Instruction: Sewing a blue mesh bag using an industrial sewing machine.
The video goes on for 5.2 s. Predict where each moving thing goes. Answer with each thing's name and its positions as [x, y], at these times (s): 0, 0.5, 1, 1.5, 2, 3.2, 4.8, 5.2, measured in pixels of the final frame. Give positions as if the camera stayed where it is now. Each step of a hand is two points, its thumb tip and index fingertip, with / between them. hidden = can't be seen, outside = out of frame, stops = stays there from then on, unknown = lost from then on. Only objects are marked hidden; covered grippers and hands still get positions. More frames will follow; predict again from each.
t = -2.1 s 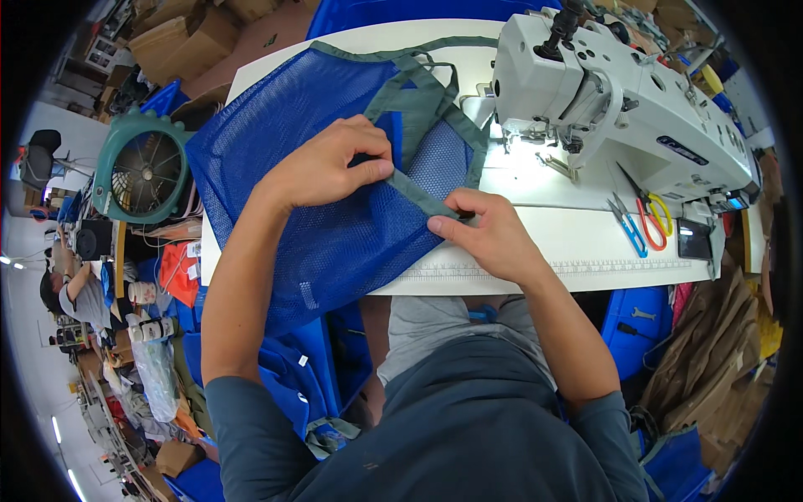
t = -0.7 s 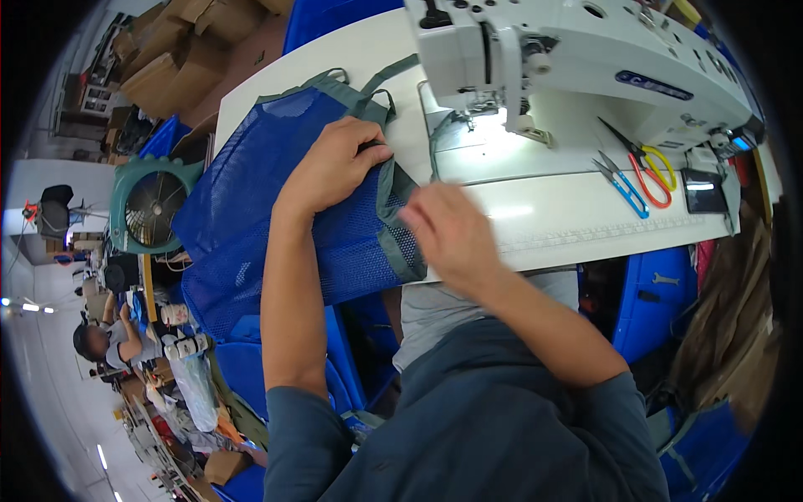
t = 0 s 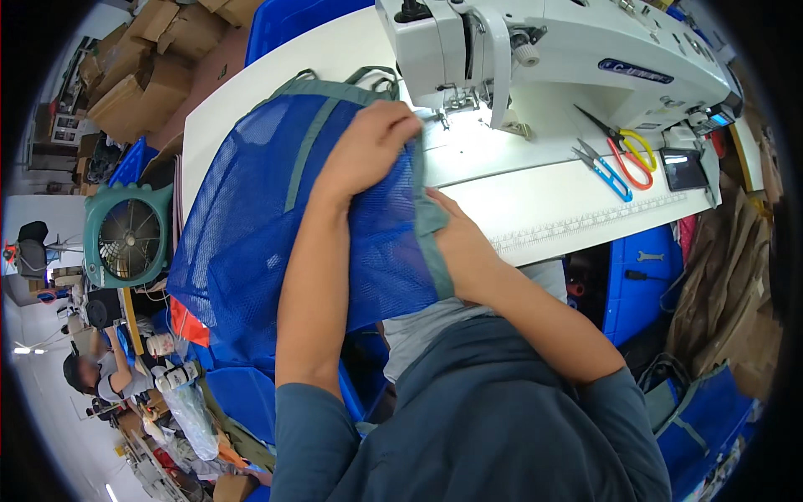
blue mesh bag with gray-green trim: [299, 220] [289, 219] [298, 219] [293, 221] [300, 210] [304, 201] stops
blue thread snips: [606, 173] [606, 173] [606, 173] [606, 173] [606, 173] [606, 173] [545, 178] [489, 179]
left hand: [414, 131]/[409, 133] [387, 124]/[385, 132] [408, 117]/[397, 120] [405, 112]/[399, 115] [421, 153]/[421, 139] [408, 154]/[422, 151] [426, 177]/[424, 171] [429, 175]/[426, 168]
right hand: [407, 244]/[402, 220] [410, 212]/[412, 196] [454, 178]/[446, 195] [428, 200]/[427, 182] [440, 163]/[441, 176] [449, 193]/[456, 187] [536, 190]/[537, 165] [490, 197]/[489, 168]

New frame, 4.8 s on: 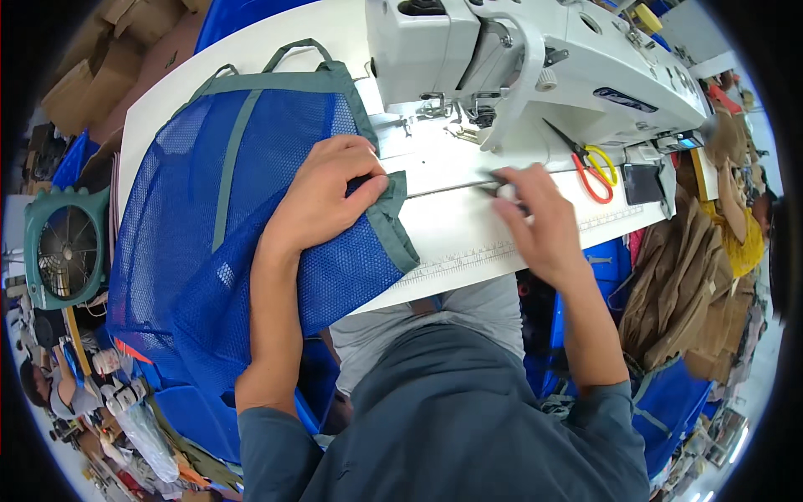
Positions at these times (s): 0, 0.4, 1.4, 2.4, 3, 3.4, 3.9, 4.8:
blue thread snips: [508, 192] [450, 192] [437, 196] [519, 177] stops
left hand: [381, 187]/[379, 181] [385, 186]/[381, 178] [385, 186]/[382, 177] [376, 168]/[369, 163] [365, 166]/[365, 168] [366, 177]/[383, 172] [373, 186]/[378, 181] [349, 156]/[373, 160]
right hand: [498, 204]/[501, 178] [449, 210]/[450, 181] [432, 211]/[434, 185] [393, 192]/[392, 199] [398, 193]/[396, 196] [405, 206]/[406, 198] [407, 205]/[414, 198] [375, 230]/[372, 207]

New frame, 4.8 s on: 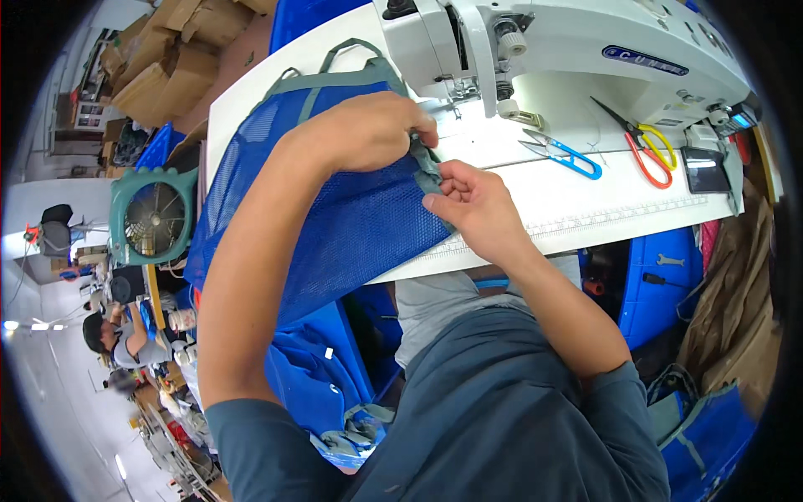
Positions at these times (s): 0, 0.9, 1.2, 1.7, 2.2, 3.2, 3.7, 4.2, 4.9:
blue mesh bag with gray-green trim: [324, 201] [318, 200] [328, 198] [319, 199] [313, 189] [348, 181] [349, 184] [341, 183] [341, 185]
left hand: [399, 140]/[423, 144] [402, 123]/[397, 124] [402, 133]/[397, 129] [381, 160]/[374, 153] [394, 115]/[385, 112] [444, 116]/[442, 94] stops
right hand: [424, 204]/[425, 185] [410, 176]/[419, 191] [427, 183]/[452, 205] [429, 212]/[439, 218] [385, 253]/[377, 226] [466, 200]/[489, 225] [485, 172]/[477, 185] [464, 159]/[445, 160] [469, 161]/[473, 184]

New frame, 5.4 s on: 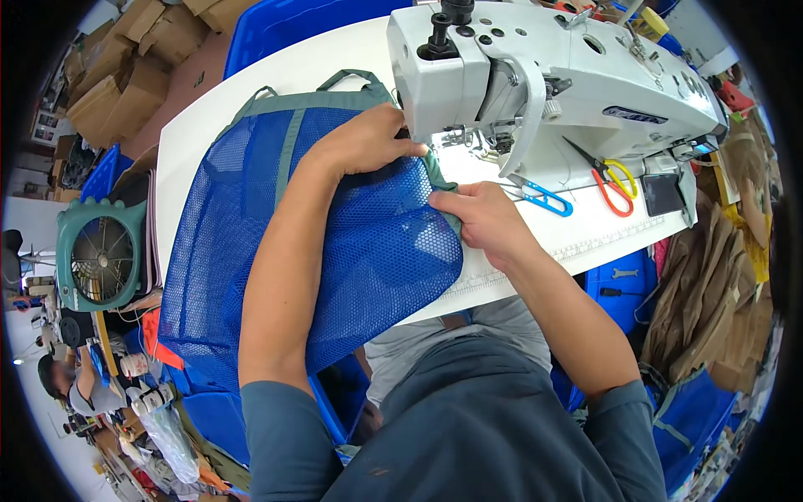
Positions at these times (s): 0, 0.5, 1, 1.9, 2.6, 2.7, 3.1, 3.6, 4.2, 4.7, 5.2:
blue mesh bag with gray-green trim: [314, 226] [302, 237] [305, 236] [306, 192] [310, 162] [301, 160] [305, 169] [298, 170] [292, 175] [297, 170] [291, 180]
left hand: [425, 152]/[421, 132] [415, 205]/[423, 191] [425, 194]/[435, 169] [416, 154]/[415, 137] [398, 128]/[406, 108] [393, 121]/[399, 110] [412, 158]/[412, 149] [416, 147]/[416, 134] [414, 146]/[413, 133] [413, 163]/[416, 146] [423, 189]/[426, 175]
right hand: [430, 196]/[432, 214] [446, 212]/[459, 211] [470, 226]/[469, 213] [452, 215]/[447, 183] [439, 224]/[435, 192] [438, 224]/[436, 192] [436, 229]/[442, 191] [440, 225]/[447, 188] [442, 221]/[448, 187] [475, 207]/[483, 182] [462, 201]/[465, 190]

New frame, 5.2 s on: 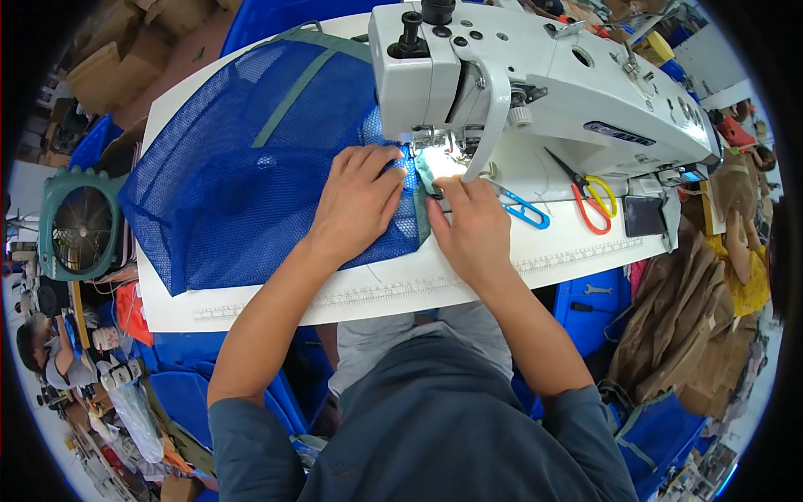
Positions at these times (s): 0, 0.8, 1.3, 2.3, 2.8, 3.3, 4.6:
left hand: [399, 186]/[403, 174] [402, 197]/[414, 179] [397, 201]/[418, 176] [399, 188]/[406, 172] [435, 218]/[415, 203] [419, 209]/[407, 203] [408, 226]/[416, 205]
right hand: [437, 202]/[440, 192] [434, 212]/[430, 187] [435, 221]/[429, 192] [436, 196]/[446, 185] [450, 180]/[456, 185] [448, 176]/[450, 184] [433, 184]/[439, 187]

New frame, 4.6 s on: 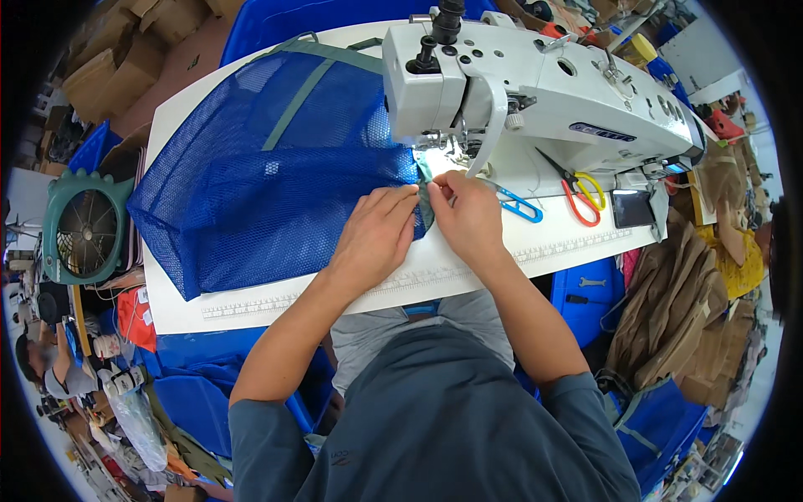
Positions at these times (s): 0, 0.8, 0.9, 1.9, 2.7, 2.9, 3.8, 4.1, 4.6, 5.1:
left hand: [411, 223]/[417, 204] [408, 223]/[416, 201] [408, 223]/[416, 202] [406, 226]/[418, 206] [412, 221]/[422, 196] [416, 216]/[419, 196] [403, 206]/[412, 190] [404, 206]/[415, 190] [403, 206]/[414, 192] [420, 208]/[401, 197]
right hand: [432, 184]/[438, 186] [429, 190]/[437, 188] [429, 189]/[437, 187] [426, 202]/[430, 199] [431, 222]/[430, 193] [447, 234]/[458, 202] [435, 220]/[435, 197] [436, 222]/[424, 222] [422, 214]/[428, 215] [410, 248]/[397, 221]

